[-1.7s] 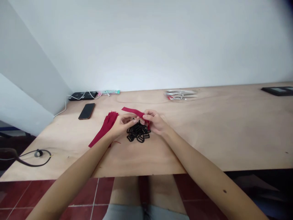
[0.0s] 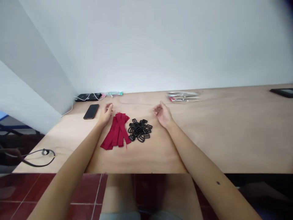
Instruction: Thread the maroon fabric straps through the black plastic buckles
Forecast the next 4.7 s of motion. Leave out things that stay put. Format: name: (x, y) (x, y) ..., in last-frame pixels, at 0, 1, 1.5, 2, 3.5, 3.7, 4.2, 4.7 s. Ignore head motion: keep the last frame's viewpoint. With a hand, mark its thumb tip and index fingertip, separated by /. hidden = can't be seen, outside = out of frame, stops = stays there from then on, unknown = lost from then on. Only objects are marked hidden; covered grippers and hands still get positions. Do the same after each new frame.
maroon fabric strap: (123, 128) (123, 128) (123, 128) (123, 128) (123, 106) (127, 115) (130, 115) (133, 117)
black plastic buckle: hidden hidden hidden hidden (145, 120) (144, 116) (140, 115) (137, 116)
left hand: (113, 104)/(113, 103) (110, 100)/(117, 104) (107, 100)/(117, 105) (116, 104)/(117, 108) (128, 105)/(127, 104) (134, 115)/(136, 116) (134, 116)/(136, 115) (138, 116)/(136, 115)
right hand: (160, 100)/(158, 107) (159, 100)/(154, 110) (157, 103)/(158, 113) (149, 110)/(151, 115) (144, 122)/(143, 119) (143, 118)/(144, 116) (141, 116)/(141, 113) (139, 117)/(139, 114)

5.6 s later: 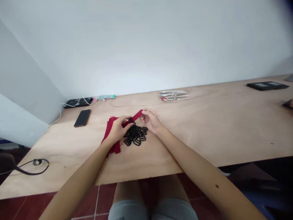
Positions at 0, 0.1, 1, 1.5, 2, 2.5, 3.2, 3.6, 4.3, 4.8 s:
maroon fabric strap: (135, 117) (136, 116) (134, 119) (131, 122) (133, 121) (133, 121) (129, 123) (130, 123) (130, 119) (129, 121)
black plastic buckle: (131, 120) (130, 119) (129, 119) (126, 124) (128, 122) (128, 123) (131, 121) (132, 122) (123, 120) hidden
left hand: (133, 124)/(132, 117) (133, 123)/(132, 117) (133, 123)/(131, 116) (132, 125)/(133, 119) (131, 124)/(132, 119) (131, 125)/(133, 119) (132, 125)/(133, 116) (134, 125)/(134, 119) (126, 123)/(128, 117) (127, 122)/(129, 123)
right hand: (141, 112)/(143, 114) (145, 107)/(146, 110) (137, 116)/(137, 113) (134, 119)/(134, 118) (136, 119)/(136, 116) (136, 119)/(136, 117) (134, 120)/(137, 118) (135, 123)/(136, 119) (136, 117)/(138, 119) (135, 118)/(134, 121)

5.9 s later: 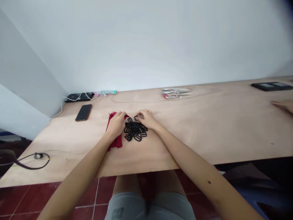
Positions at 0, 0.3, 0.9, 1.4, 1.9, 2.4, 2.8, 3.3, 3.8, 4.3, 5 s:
maroon fabric strap: (126, 116) (127, 116) (127, 115) (127, 116) (127, 116) (127, 116) (126, 116) (129, 118) (126, 117) (132, 116) (134, 116)
black plastic buckle: hidden hidden hidden hidden hidden hidden (135, 120) (133, 116) (132, 115) (132, 115) (128, 119)
left hand: (123, 118)/(127, 118) (125, 117)/(126, 118) (126, 116)/(127, 119) (126, 117)/(127, 119) (126, 117)/(127, 119) (126, 117)/(127, 119) (126, 116)/(127, 117) (132, 117)/(133, 120) (131, 116)/(133, 118) (131, 117)/(132, 112) (132, 122)/(131, 118)
right hand: (136, 118)/(136, 116) (137, 118)/(135, 117) (132, 133)/(129, 130) (139, 137)/(139, 136) (138, 139)/(140, 136) (139, 141)/(139, 137) (135, 125)/(139, 123) (133, 120)/(134, 116) (134, 117)/(135, 116) (132, 118)/(134, 118) (140, 112)/(143, 115)

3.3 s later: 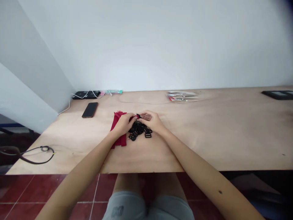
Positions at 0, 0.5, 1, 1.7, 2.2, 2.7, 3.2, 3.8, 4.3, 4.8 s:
maroon fabric strap: (134, 117) (132, 117) (137, 116) (140, 116) (141, 116) (140, 118) (138, 119) (137, 117) (138, 118) (140, 113)
left hand: (137, 117)/(138, 120) (136, 116)/(138, 118) (137, 117)/(138, 112) (137, 122)/(136, 118) (136, 121)/(138, 116) (138, 120)/(138, 112) (139, 122)/(140, 116) (140, 122)/(139, 113) (139, 120)/(141, 114) (137, 118)/(136, 112)
right hand: (138, 120)/(139, 116) (139, 117)/(140, 116) (138, 118)/(139, 118) (146, 113)/(148, 116) (146, 111)/(146, 111) (141, 117)/(140, 111) (140, 119)/(140, 111) (141, 118)/(140, 108) (136, 121)/(141, 116) (148, 109)/(152, 114)

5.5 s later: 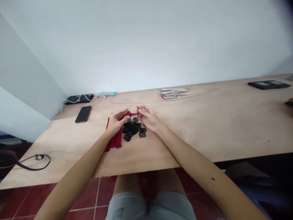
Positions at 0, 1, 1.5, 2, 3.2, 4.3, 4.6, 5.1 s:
maroon fabric strap: (133, 114) (136, 118) (132, 119) (128, 122) (133, 119) (129, 115) (129, 112) (131, 113)
black plastic buckle: (129, 114) (131, 116) (131, 117) hidden hidden (135, 114) stops
left hand: (131, 117)/(129, 110) (137, 125)/(137, 119) (133, 120)/(132, 115) (134, 125)/(133, 119) (133, 119)/(132, 121) (126, 115)/(124, 118) (125, 113)/(124, 111) (122, 118)/(120, 118)
right hand: (138, 110)/(139, 109) (136, 113)/(136, 108) (134, 118)/(133, 109) (132, 122)/(130, 113) (133, 116)/(131, 114) (134, 117)/(135, 112) (135, 114)/(135, 112) (136, 114)/(135, 114)

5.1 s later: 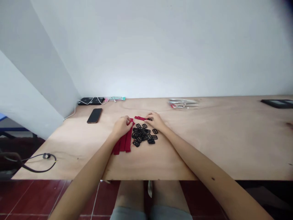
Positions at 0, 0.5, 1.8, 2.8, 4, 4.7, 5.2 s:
maroon fabric strap: (129, 136) (129, 125) (138, 125) (138, 126) (147, 120) (150, 119) (148, 123)
left hand: (131, 123)/(130, 123) (130, 125)/(131, 119) (140, 124)/(143, 125) (141, 129)/(143, 123) (142, 123)/(140, 121) (145, 126)/(143, 123) (143, 126)/(141, 121)
right hand: (144, 121)/(144, 120) (150, 120)/(149, 121) (144, 125)/(141, 122) (145, 123)/(148, 128) (148, 123)/(146, 115) (149, 119)/(147, 122) (148, 118)/(145, 123)

